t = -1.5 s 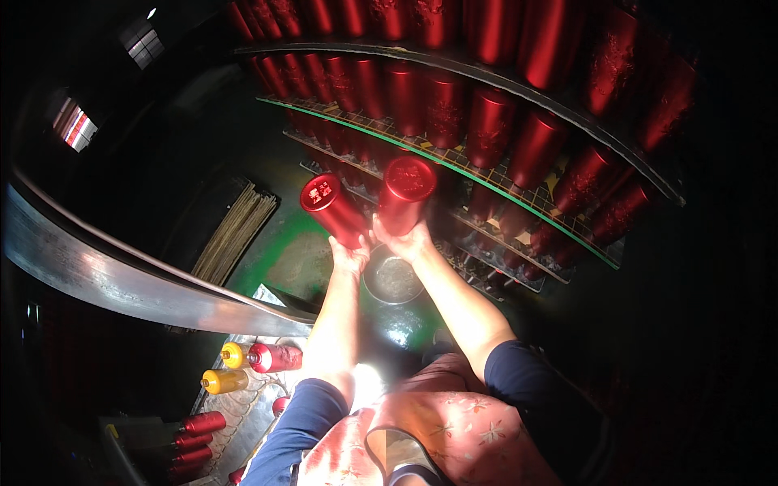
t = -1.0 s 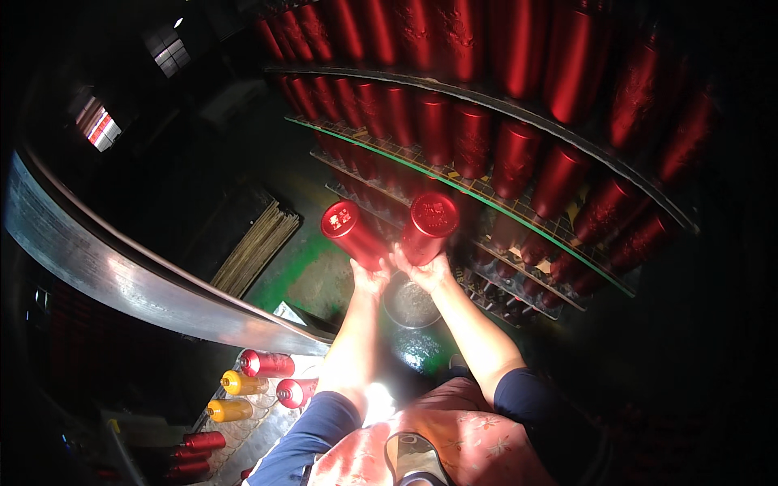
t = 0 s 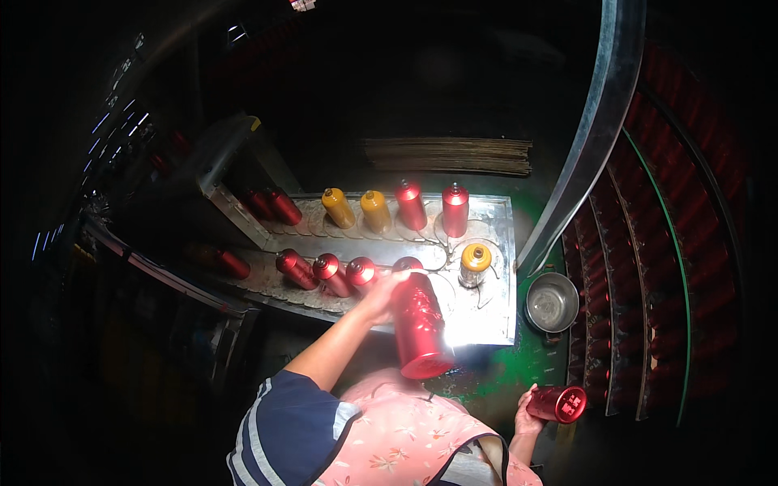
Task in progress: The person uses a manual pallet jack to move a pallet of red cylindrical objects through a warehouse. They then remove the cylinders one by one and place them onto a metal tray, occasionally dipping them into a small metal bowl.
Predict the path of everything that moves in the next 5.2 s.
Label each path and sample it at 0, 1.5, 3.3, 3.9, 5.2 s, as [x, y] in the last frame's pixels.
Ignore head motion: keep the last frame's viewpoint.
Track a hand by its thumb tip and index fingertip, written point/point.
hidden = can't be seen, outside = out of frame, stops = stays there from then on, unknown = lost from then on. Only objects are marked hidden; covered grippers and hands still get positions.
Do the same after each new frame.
red metallic bottle: [419, 323] [341, 189] hidden hidden hidden
red metallic bottle: [556, 405] [425, 191] hidden hidden hidden
red metallic bottle: hidden hidden hidden [327, 463] [537, 383]
red metallic bottle: hidden hidden hidden [305, 456] [513, 473]
left hand: [405, 273]/[418, 275] [348, 196]/[349, 184] [325, 470]/[325, 475] [322, 456]/[316, 460] [539, 341]/[560, 318]
right hand: [550, 399]/[544, 388] [409, 201]/[411, 185] [298, 453]/[300, 466] [311, 448]/[314, 461] outside

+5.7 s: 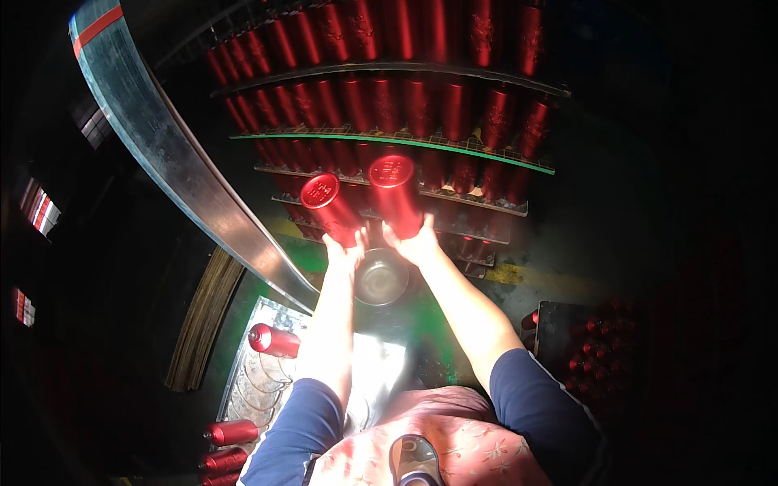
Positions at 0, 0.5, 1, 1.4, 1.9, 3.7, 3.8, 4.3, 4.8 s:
red metallic bottle: [332, 210] [319, 202] [372, 265] [245, 449] [216, 475] hidden hidden hidden hidden
red metallic bottle: [396, 194] [376, 175] [451, 211] [423, 277] [215, 468] hidden hidden hidden hidden
left hand: [324, 231]/[354, 222] [314, 226]/[340, 209] [334, 269]/[355, 262] [207, 457]/[209, 449] [218, 468]/[202, 466] outside outside outside outside
right hand: [424, 211]/[397, 208] [396, 191]/[361, 193] [449, 216]/[429, 224] [418, 259]/[401, 264] [226, 468]/[205, 463] outside outside outside outside

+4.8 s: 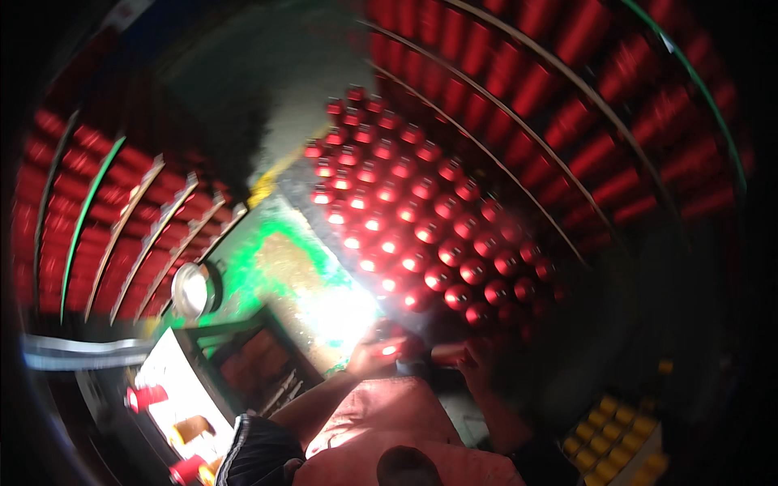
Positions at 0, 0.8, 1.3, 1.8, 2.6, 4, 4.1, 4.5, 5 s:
red metallic bottle: [395, 347] [103, 310] [97, 307] [96, 306] [180, 394] hidden hidden hidden hidden
red metallic bottle: [452, 354] [119, 243] [101, 252] [102, 254] [185, 260] hidden hidden hidden hidden
left hand: [401, 358]/[405, 340] [104, 325]/[109, 307] [100, 310]/[102, 291] [99, 308]/[101, 289] [174, 424]/[173, 406] [189, 397]/[186, 386] [228, 376]/[225, 363] [381, 318]/[390, 293] [409, 285]/[408, 275]
right hand: [459, 360]/[466, 343] [126, 223]/[121, 239] [110, 245]/[101, 267] [107, 249]/[102, 269] [186, 269]/[183, 284] [239, 337]/[233, 319] [313, 332]/[313, 310] [413, 320]/[416, 296] [407, 312]/[425, 297]

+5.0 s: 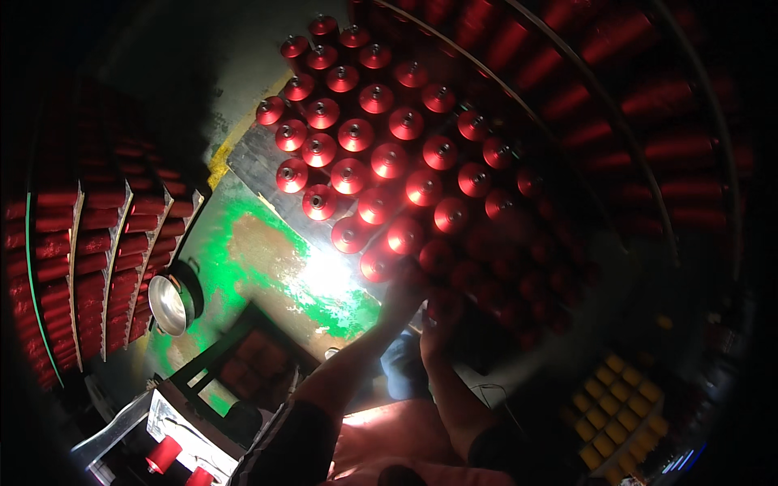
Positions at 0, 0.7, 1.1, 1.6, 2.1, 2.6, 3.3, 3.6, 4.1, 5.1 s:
red metallic bottle: [408, 282] [184, 409] [95, 379] [86, 365] [88, 372] [104, 360] outside outside hidden hidden
red metallic bottle: [442, 305] [330, 323] [109, 306] [67, 319] [64, 334] [117, 266] [158, 483] outside hidden hidden
left hand: [427, 289]/[423, 276] [197, 423]/[169, 405] [91, 407]/[87, 388] [92, 371]/[84, 347] [94, 375]/[85, 355] [115, 390]/[114, 372] outside outside outside unknown
right hand: [424, 313]/[444, 294] [354, 311]/[340, 269] [92, 275]/[99, 261] [69, 302]/[70, 326] [61, 320]/[66, 345] [112, 267]/[116, 288] [130, 475]/[131, 471] outside [156, 479]/[156, 484] unknown

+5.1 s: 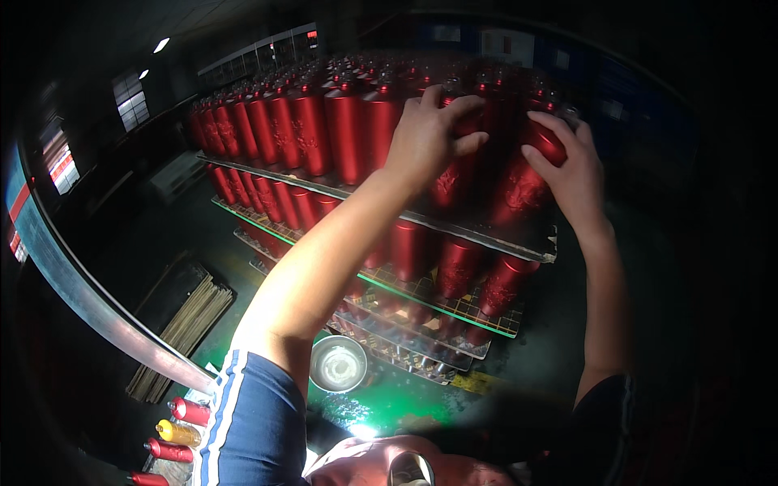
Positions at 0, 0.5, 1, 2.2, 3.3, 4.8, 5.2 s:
red metallic bottle: [453, 156] [273, 301] [266, 312] [198, 481] [154, 449] hidden hidden
red metallic bottle: [530, 174] [390, 320] [320, 297] [370, 390] [184, 423] hidden hidden
red metallic bottle: hidden hidden hidden hidden hidden [279, 259] [269, 309]
red metallic bottle: hidden hidden hidden hidden hidden [464, 246] [329, 313]
left hand: [481, 141]/[476, 101] [223, 278]/[238, 268] [262, 317]/[284, 315] [150, 465]/[159, 462] [154, 454]/[149, 447] [220, 238]/[220, 218] [258, 311]/[272, 307]
right hand: [530, 152]/[535, 115] [434, 277]/[431, 250] [332, 297]/[313, 302] [349, 384]/[329, 386] [183, 437]/[172, 430] [539, 220]/[536, 174] [367, 275]/[344, 275]

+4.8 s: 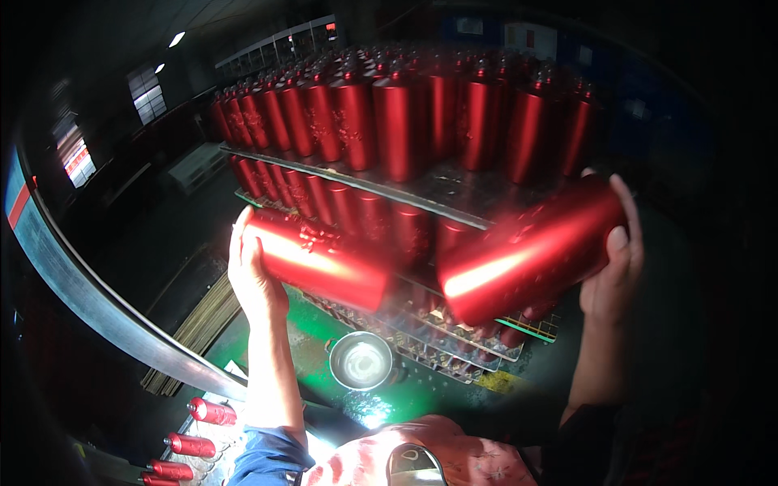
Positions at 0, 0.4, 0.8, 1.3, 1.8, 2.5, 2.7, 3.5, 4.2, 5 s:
red metallic bottle: [319, 259] [298, 305] [290, 301] [295, 298] [301, 446] [173, 454] [169, 460] hidden hidden hidden
red metallic bottle: [532, 252] [368, 314] [341, 281] [354, 283] [430, 372] [190, 457] [172, 453] hidden hidden hidden
red metallic bottle: [400, 128] [400, 128] [400, 128] [400, 128] hidden hidden hidden hidden [405, 126] [306, 301]
red metallic bottle: [481, 122] [481, 122] [481, 122] [481, 122] hidden hidden hidden hidden [482, 125] [404, 253]
left hand: [251, 234]/[250, 211] [287, 307]/[302, 303] [296, 304]/[311, 299] [299, 301]/[316, 295] [262, 412]/[279, 412] [175, 449]/[164, 443] [168, 457]/[159, 451] [246, 434]/[241, 424] [435, 103]/[424, 74] [259, 288]/[277, 279]
right hand: [614, 229]/[606, 177] [410, 274]/[385, 274] [350, 278]/[331, 286] [360, 282]/[339, 290] [425, 359]/[406, 361] [188, 446]/[182, 425] [177, 460]/[165, 452] [309, 335]/[292, 322] [461, 101]/[467, 78] [464, 211]/[462, 176]

